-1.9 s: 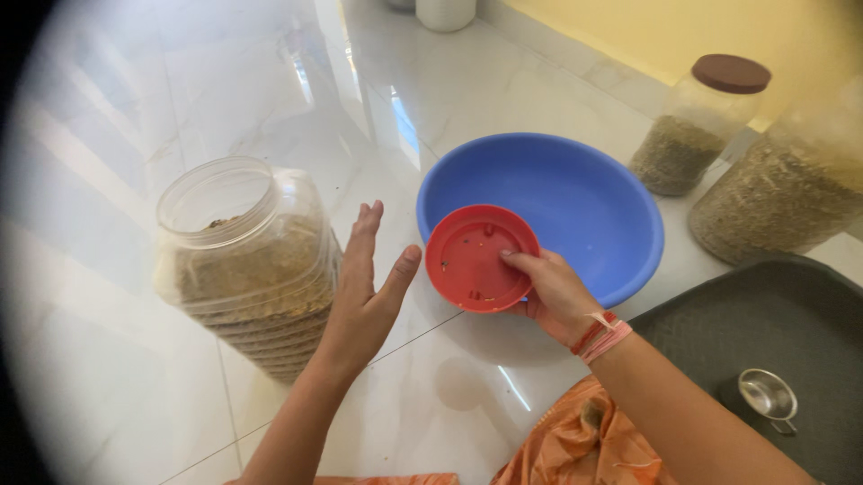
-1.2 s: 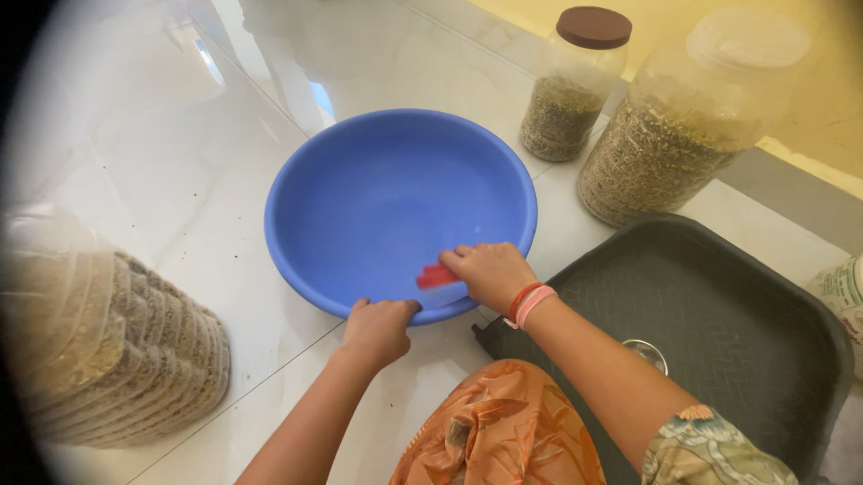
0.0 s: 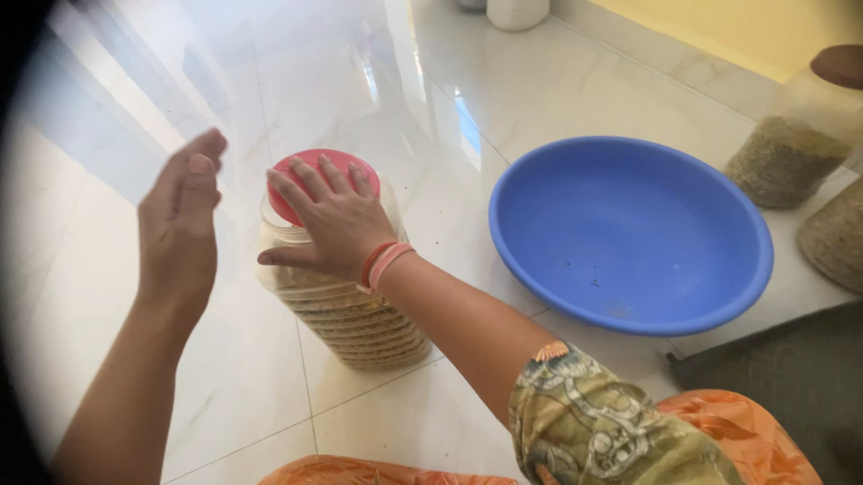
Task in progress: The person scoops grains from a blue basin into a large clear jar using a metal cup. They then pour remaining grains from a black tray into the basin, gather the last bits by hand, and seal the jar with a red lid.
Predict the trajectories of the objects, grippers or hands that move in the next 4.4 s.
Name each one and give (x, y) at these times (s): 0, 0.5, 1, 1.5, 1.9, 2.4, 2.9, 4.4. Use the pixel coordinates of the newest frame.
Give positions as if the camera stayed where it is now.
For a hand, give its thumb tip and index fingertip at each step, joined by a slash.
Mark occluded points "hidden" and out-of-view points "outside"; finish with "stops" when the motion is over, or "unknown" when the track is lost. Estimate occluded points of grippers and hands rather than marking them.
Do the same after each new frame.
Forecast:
red jar lid: (321, 186) (307, 190) (396, 167) outside outside outside outside (473, 325)
pale pink cloth: hidden hidden hidden outside outside outside outside (486, 378)
left hand: (200, 157)/(217, 133) (262, 158)/(285, 179) (398, 164)/(391, 130) outside outside outside outside (421, 316)/(467, 321)
right hand: (263, 246)/(270, 162) (294, 245)/(270, 163) (390, 255)/(452, 148) outside outside outside outside (472, 331)/(456, 328)

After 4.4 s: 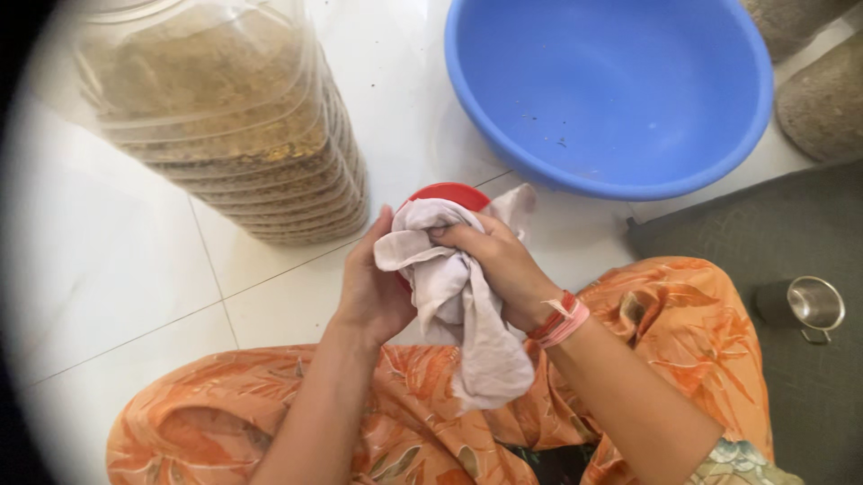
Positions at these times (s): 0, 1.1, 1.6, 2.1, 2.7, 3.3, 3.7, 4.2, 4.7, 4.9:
red jar lid: (442, 222) (413, 233) (356, 234) outside (138, 8) outside outside outside outside outside
large clear ribbed grain jar: (229, 115) (229, 115) (229, 115) (191, 138) (173, 140) (190, 144) (188, 136) (217, 119) (202, 88) (191, 73)
pale pink cloth: (456, 290) (440, 247) (473, 280) (450, 268) stops
left hand: (375, 207)/(436, 216) (384, 218)/(423, 208) (307, 225)/(359, 188) (227, 26)/outside outside (242, 7)/outside (251, 36)/outside (266, 56)/outside (257, 78)/outside (242, 42)/outside
right hand: (442, 229)/(421, 224) (431, 219)/(422, 204) (480, 226)/(484, 190) (180, 150)/outside (149, 146)/outside (160, 146)/outside (168, 146)/outside (201, 123)/(344, 48) (213, 65)/outside (208, 41)/outside

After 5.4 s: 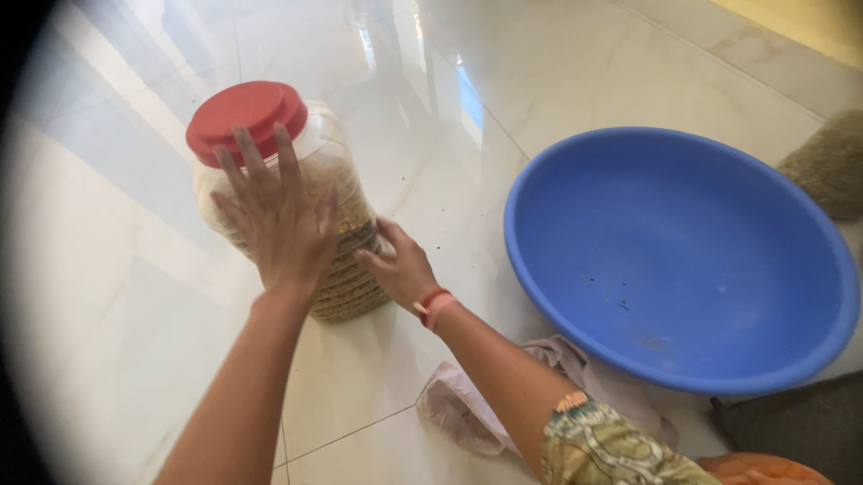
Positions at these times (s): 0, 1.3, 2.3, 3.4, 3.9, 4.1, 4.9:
black tray: (802, 428) (802, 428) (802, 428) (802, 428) (770, 367) (774, 391) (844, 479)
left hand: (336, 186)/(274, 126) outside outside outside outside outside/(797, 430) outside
right hand: (357, 251)/(376, 216) outside outside outside outside outside outside

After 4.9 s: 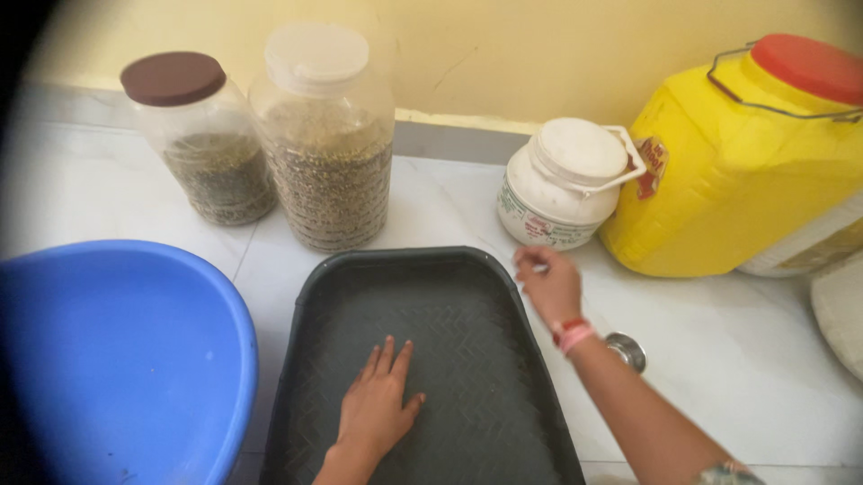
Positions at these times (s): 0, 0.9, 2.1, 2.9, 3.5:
white container with handle: (558, 194) (574, 178) (448, 466) outside (412, 479)
round white lid: (581, 150) (600, 131) (476, 451) outside outside
left hand: (417, 400)/(405, 340) (401, 341)/(390, 298) (473, 348)/(434, 326) (450, 389)/(419, 386) (363, 301)/(339, 317)
right hand: (521, 260)/(515, 256) (659, 165)/(647, 169) (503, 333)/(479, 337) (445, 377)/(443, 397) (466, 359)/(466, 384)

